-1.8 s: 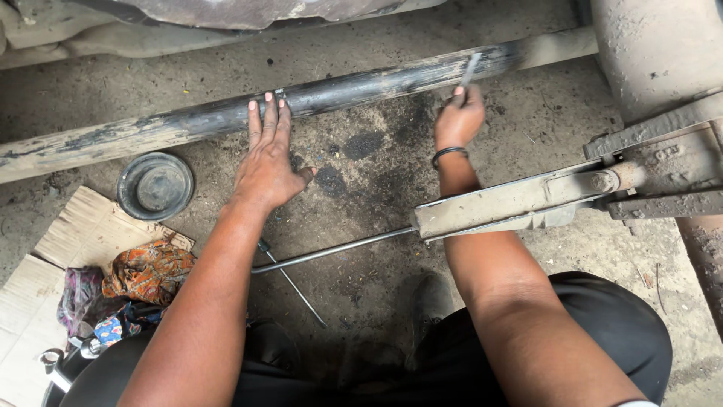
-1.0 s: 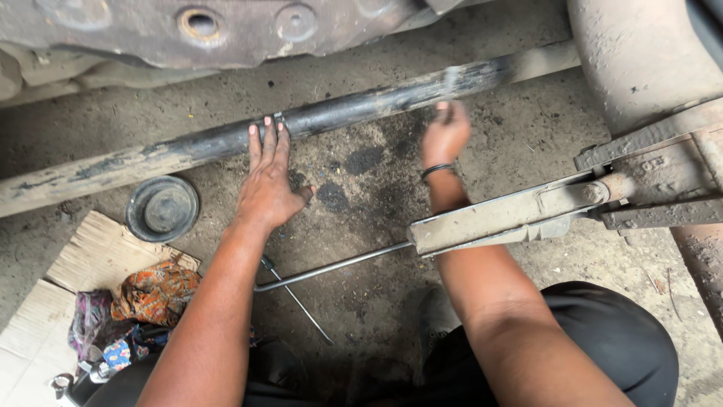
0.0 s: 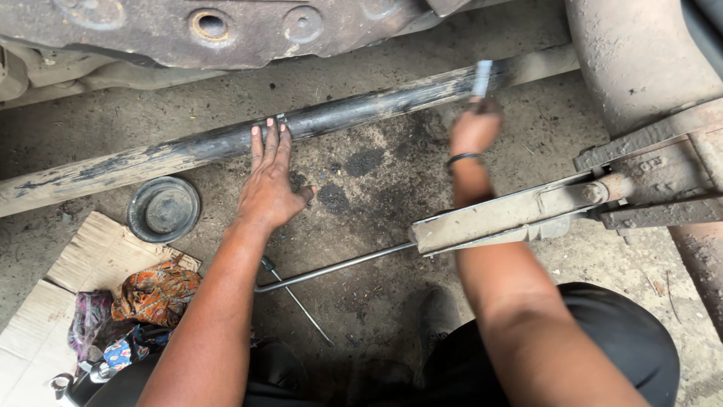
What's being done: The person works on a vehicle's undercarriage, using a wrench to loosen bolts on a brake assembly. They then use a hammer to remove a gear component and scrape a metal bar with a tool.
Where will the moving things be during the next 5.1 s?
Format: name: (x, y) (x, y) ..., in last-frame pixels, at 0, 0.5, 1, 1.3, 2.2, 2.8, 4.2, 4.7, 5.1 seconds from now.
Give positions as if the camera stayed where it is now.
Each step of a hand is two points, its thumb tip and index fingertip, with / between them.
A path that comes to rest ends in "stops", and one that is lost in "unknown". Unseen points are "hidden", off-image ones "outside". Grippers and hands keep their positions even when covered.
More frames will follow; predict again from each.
flat metal scraper blade: (480, 84) (470, 77) (471, 80) (395, 94) (450, 88) (490, 83) (475, 82) (470, 80) (466, 81)
right hand: (466, 102)/(464, 99) (462, 89)/(460, 94) (467, 87)/(465, 95) (408, 112)/(410, 114) (446, 102)/(441, 106) (471, 101)/(467, 98) (460, 102)/(456, 99) (456, 95)/(454, 93) (453, 96)/(447, 95)

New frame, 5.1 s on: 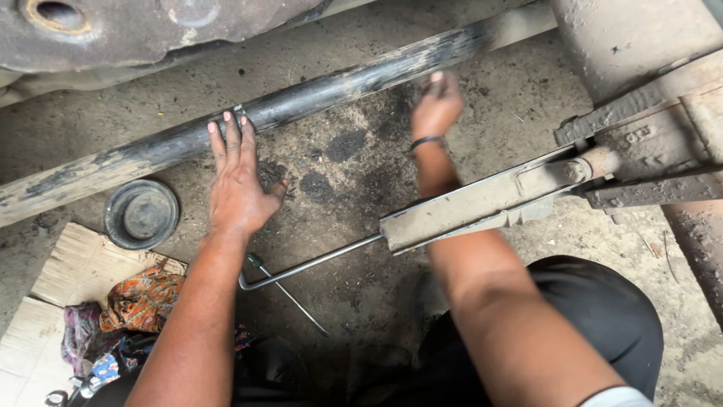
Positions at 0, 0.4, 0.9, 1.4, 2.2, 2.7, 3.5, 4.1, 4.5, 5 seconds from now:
flat metal scraper blade: (444, 62) (395, 90) (404, 90) (428, 94) (390, 135) (451, 82) (399, 93) (392, 89) (355, 100) (317, 124)
right hand: (431, 79)/(425, 78) (401, 101)/(399, 97) (402, 102)/(397, 102) (435, 90)/(428, 93) (402, 102)/(401, 106) (440, 96)/(435, 96) (407, 100)/(409, 95) (395, 103)/(393, 94) (368, 120)/(367, 107) (337, 141)/(333, 133)

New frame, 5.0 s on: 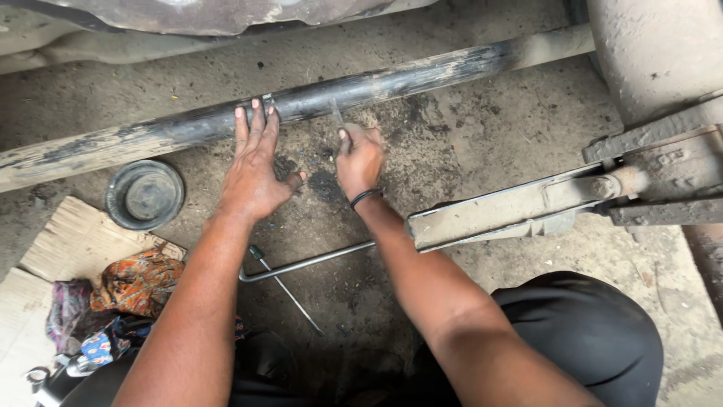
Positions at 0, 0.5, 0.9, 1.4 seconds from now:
flat metal scraper blade: (338, 118) (348, 93) (438, 63) (394, 69)
right hand: (356, 137)/(353, 128) (362, 109)/(360, 108) (438, 74)/(445, 69) (406, 76)/(405, 69)

